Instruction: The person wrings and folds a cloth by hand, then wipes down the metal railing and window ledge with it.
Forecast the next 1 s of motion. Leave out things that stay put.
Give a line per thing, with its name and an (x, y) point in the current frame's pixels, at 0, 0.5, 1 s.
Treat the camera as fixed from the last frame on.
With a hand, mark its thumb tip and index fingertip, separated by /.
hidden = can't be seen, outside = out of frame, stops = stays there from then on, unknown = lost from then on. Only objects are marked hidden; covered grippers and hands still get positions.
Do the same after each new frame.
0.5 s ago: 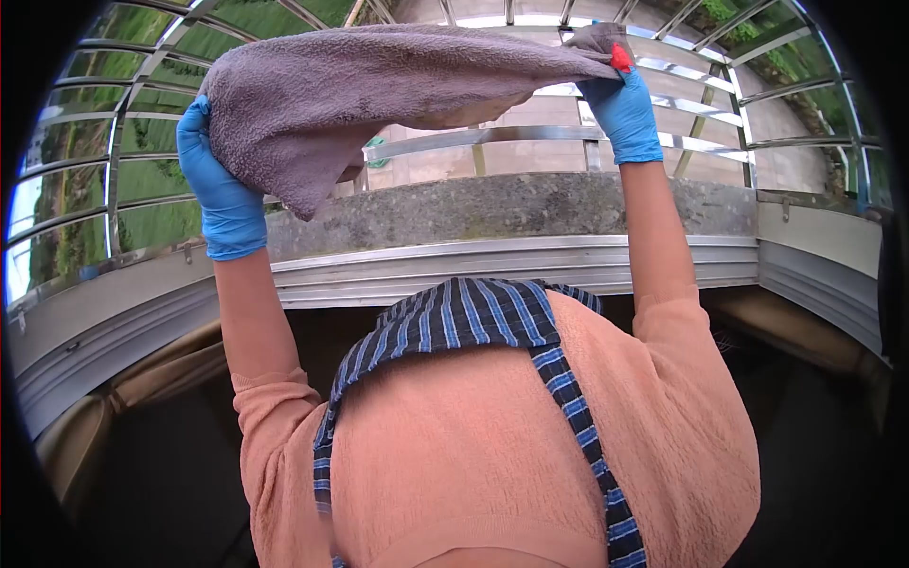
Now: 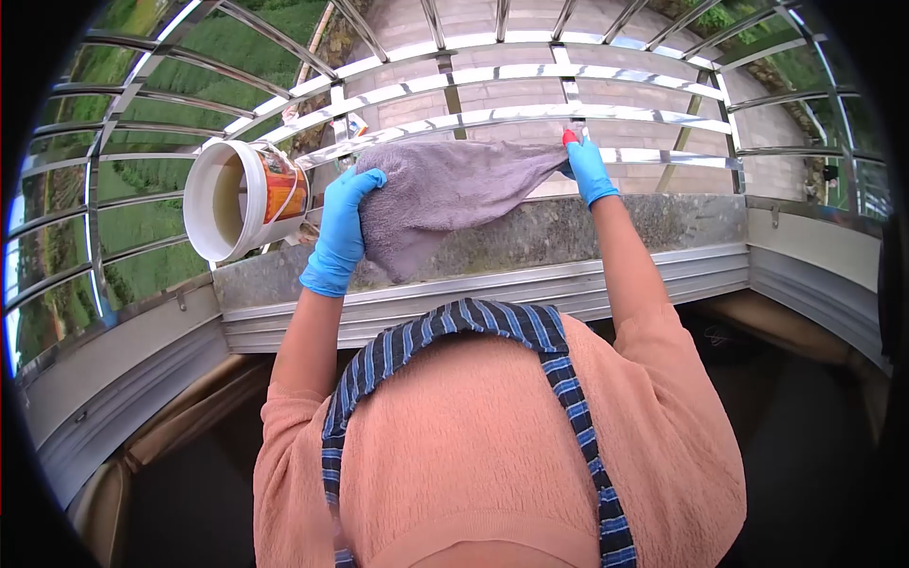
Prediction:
left hand: (374, 174)/(389, 164) (379, 191)/(397, 184) (386, 167)/(420, 158)
right hand: (562, 132)/(561, 131) (543, 138)/(555, 112) (482, 195)/(492, 193)

